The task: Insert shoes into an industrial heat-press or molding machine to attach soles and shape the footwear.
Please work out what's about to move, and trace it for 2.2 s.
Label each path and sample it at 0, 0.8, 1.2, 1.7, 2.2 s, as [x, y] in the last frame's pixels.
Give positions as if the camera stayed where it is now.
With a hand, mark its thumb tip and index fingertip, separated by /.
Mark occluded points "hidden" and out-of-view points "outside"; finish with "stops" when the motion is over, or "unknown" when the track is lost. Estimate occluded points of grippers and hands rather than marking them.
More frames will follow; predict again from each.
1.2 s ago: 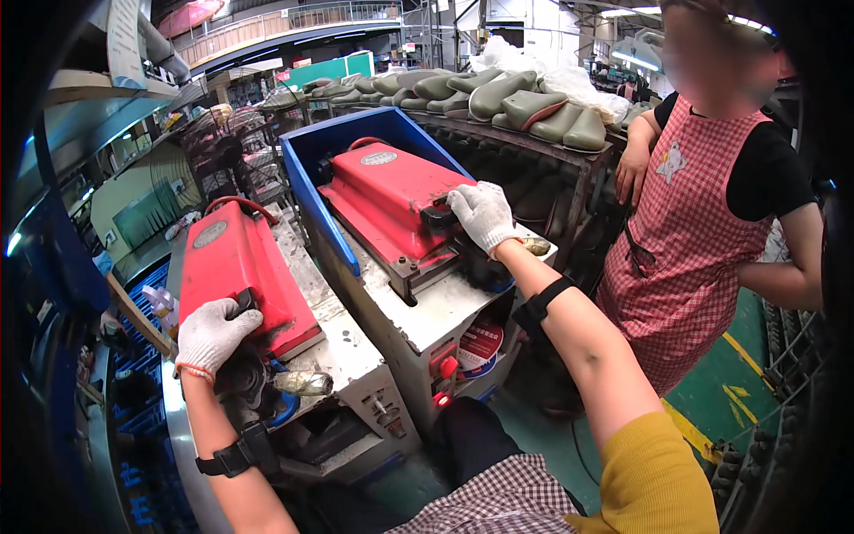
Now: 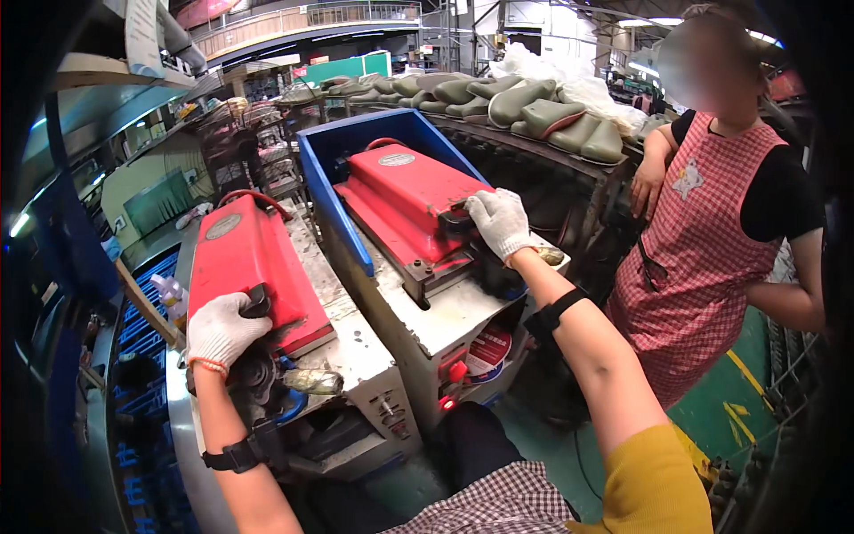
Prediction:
left hand: [266, 324]/[250, 318] [269, 307]/[248, 322] [268, 309]/[248, 320] [269, 323]/[250, 317] [267, 309]/[245, 321]

